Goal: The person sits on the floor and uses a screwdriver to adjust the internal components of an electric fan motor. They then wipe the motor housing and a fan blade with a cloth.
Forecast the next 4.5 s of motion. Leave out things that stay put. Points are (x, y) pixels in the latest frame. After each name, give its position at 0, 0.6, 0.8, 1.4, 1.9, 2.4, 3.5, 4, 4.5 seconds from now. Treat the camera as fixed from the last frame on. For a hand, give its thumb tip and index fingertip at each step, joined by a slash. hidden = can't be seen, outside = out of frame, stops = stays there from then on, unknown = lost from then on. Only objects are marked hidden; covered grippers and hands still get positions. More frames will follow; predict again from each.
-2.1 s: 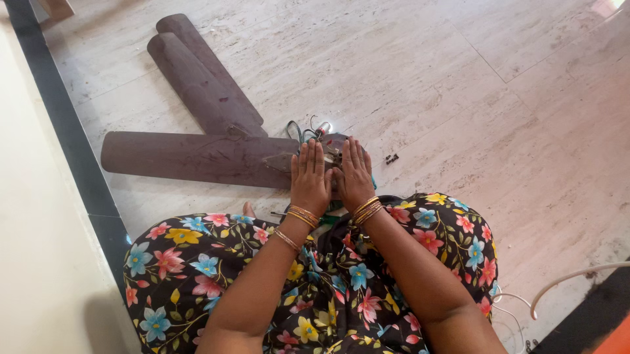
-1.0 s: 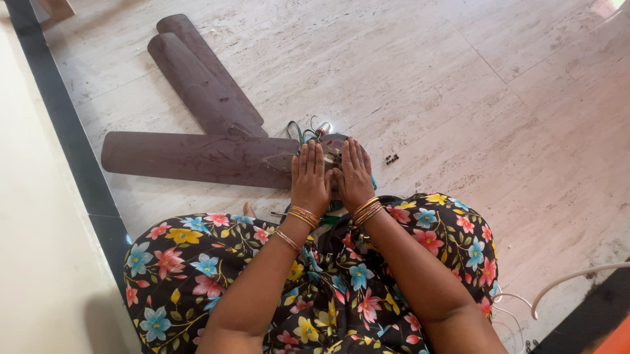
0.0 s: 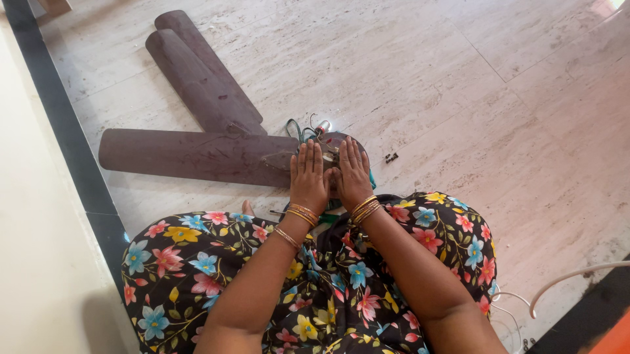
green-handled screwdriver: (278, 212) (294, 208) (300, 206) (315, 202) (339, 164) (272, 156) (273, 163) stops
left hand: (329, 169)/(316, 144) (301, 157)/(277, 141) (301, 161)/(278, 149) (272, 156)/(279, 164) (312, 172)/(314, 177) (261, 144)/(260, 152) (280, 151)/(271, 157) stops
right hand: (335, 168)/(346, 142) (298, 234)/(292, 219) (301, 230)/(293, 221) (316, 208)/(316, 201) (350, 158)/(347, 158) (349, 159)/(349, 151) (343, 163)/(345, 153) stops

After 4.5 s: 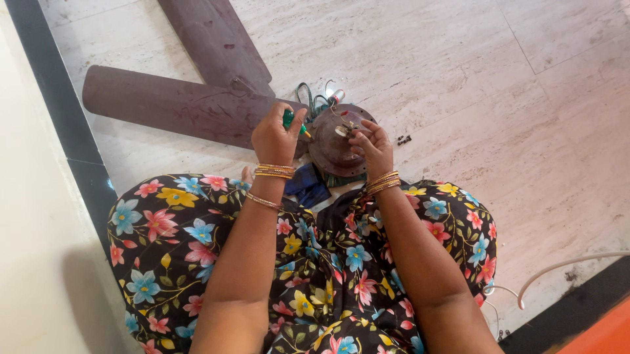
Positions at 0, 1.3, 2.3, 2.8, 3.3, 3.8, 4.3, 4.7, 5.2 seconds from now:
green-handled screwdriver: (296, 124) (296, 123) (298, 125) (306, 131) (312, 129) (318, 126) (323, 124) (325, 127) (328, 123)
left hand: (305, 110)/(289, 114) (305, 109)/(288, 113) (306, 110)/(290, 113) (307, 117)/(296, 109) (314, 137)/(322, 134) (320, 133)/(328, 119) (324, 131)/(324, 115) (324, 131)/(330, 109) (334, 130)/(325, 118)
right hand: (360, 134)/(363, 122) (360, 133)/(363, 122) (359, 133)/(363, 121) (359, 134)/(362, 122) (353, 138)/(356, 124) (329, 145)/(331, 118) (319, 135)/(323, 116) (323, 128)/(322, 115) (330, 127)/(328, 117)

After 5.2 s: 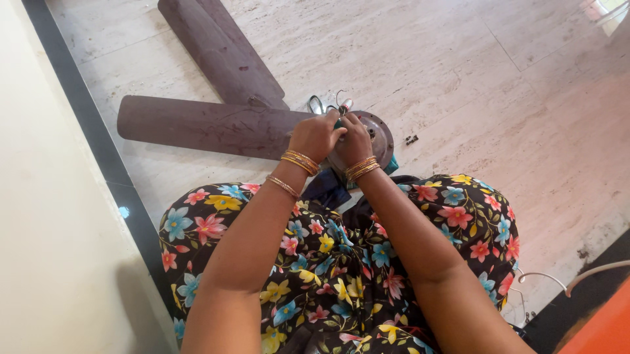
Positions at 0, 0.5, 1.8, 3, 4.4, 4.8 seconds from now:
right hand: (338, 130)/(335, 121) (336, 132)/(336, 119) (334, 129)/(338, 118) (334, 136)/(336, 96) (334, 134)/(340, 97) (330, 136)/(339, 119)

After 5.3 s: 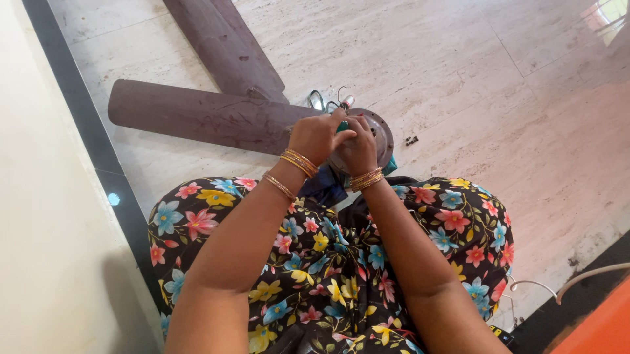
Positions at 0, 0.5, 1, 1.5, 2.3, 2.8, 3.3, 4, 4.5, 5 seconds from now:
green-handled screwdriver: (343, 127) (347, 125) (349, 127) (353, 130) (353, 133) (352, 135) (347, 131) (308, 117) (307, 119) (312, 122)
left hand: (353, 133)/(342, 113) (347, 129)/(347, 115) (350, 132)/(352, 114) (347, 135)/(361, 115) (354, 142)/(361, 120) (351, 140)/(349, 126) (350, 139)/(344, 120) (318, 114)/(302, 106) (314, 115)/(300, 109) (318, 120)/(305, 111)
right hand: (335, 136)/(342, 120) (337, 137)/(346, 115) (343, 135)/(350, 115) (347, 137)/(351, 114) (345, 138)/(355, 122) (341, 144)/(350, 126) (339, 151)/(347, 130) (315, 191)/(309, 189) (314, 191)/(312, 189) (411, 143)/(409, 139)

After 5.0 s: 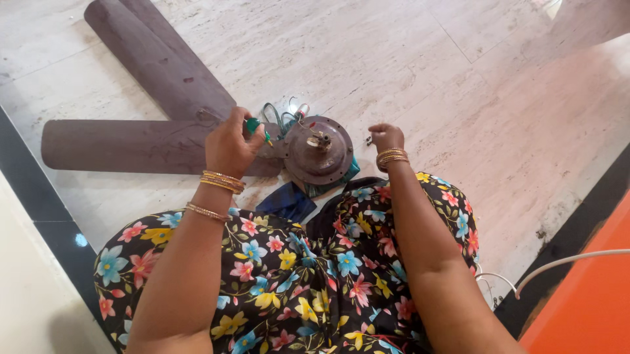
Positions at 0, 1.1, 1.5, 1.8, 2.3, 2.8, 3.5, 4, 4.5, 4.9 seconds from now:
green-handled screwdriver: (258, 130) (269, 122) (268, 124) (269, 123) (273, 122) (275, 121) (276, 120) (274, 116) (283, 120) (283, 121)
left hand: (264, 127)/(249, 120) (269, 122)/(261, 110) (265, 123)/(263, 108) (263, 126)/(269, 107) (265, 127)/(274, 111) (270, 124)/(275, 110) (271, 126)/(276, 108) (267, 124)/(275, 102) (282, 125)/(280, 106) (289, 125)/(277, 110)
right hand: (374, 134)/(371, 129) (324, 128)/(320, 118) (296, 132)/(287, 114) (281, 137)/(277, 119) (277, 134)/(280, 125) (280, 132)/(280, 126) (281, 133)/(282, 127) (278, 134)/(281, 118) (280, 134)/(281, 120) (282, 133)/(283, 123)

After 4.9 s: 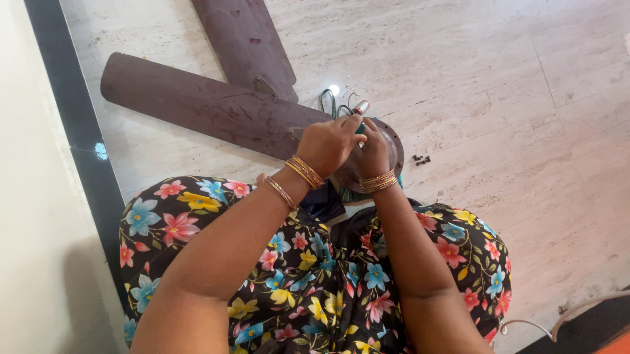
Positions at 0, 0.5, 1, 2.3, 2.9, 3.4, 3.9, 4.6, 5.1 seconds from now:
left hand: (365, 136)/(358, 117) (358, 140)/(372, 123) (356, 135)/(371, 118) (364, 140)/(358, 118) (362, 133)/(373, 114) (357, 130)/(371, 116) (363, 134)/(364, 113) (355, 131)/(372, 116) (359, 129)/(365, 107)
right hand: (346, 137)/(351, 127) (350, 136)/(360, 124) (350, 142)/(351, 129) (351, 140)/(354, 125) (355, 139)/(357, 128) (353, 137)/(356, 133) (352, 137)/(354, 133) (353, 138)/(357, 126) (348, 132)/(355, 114)

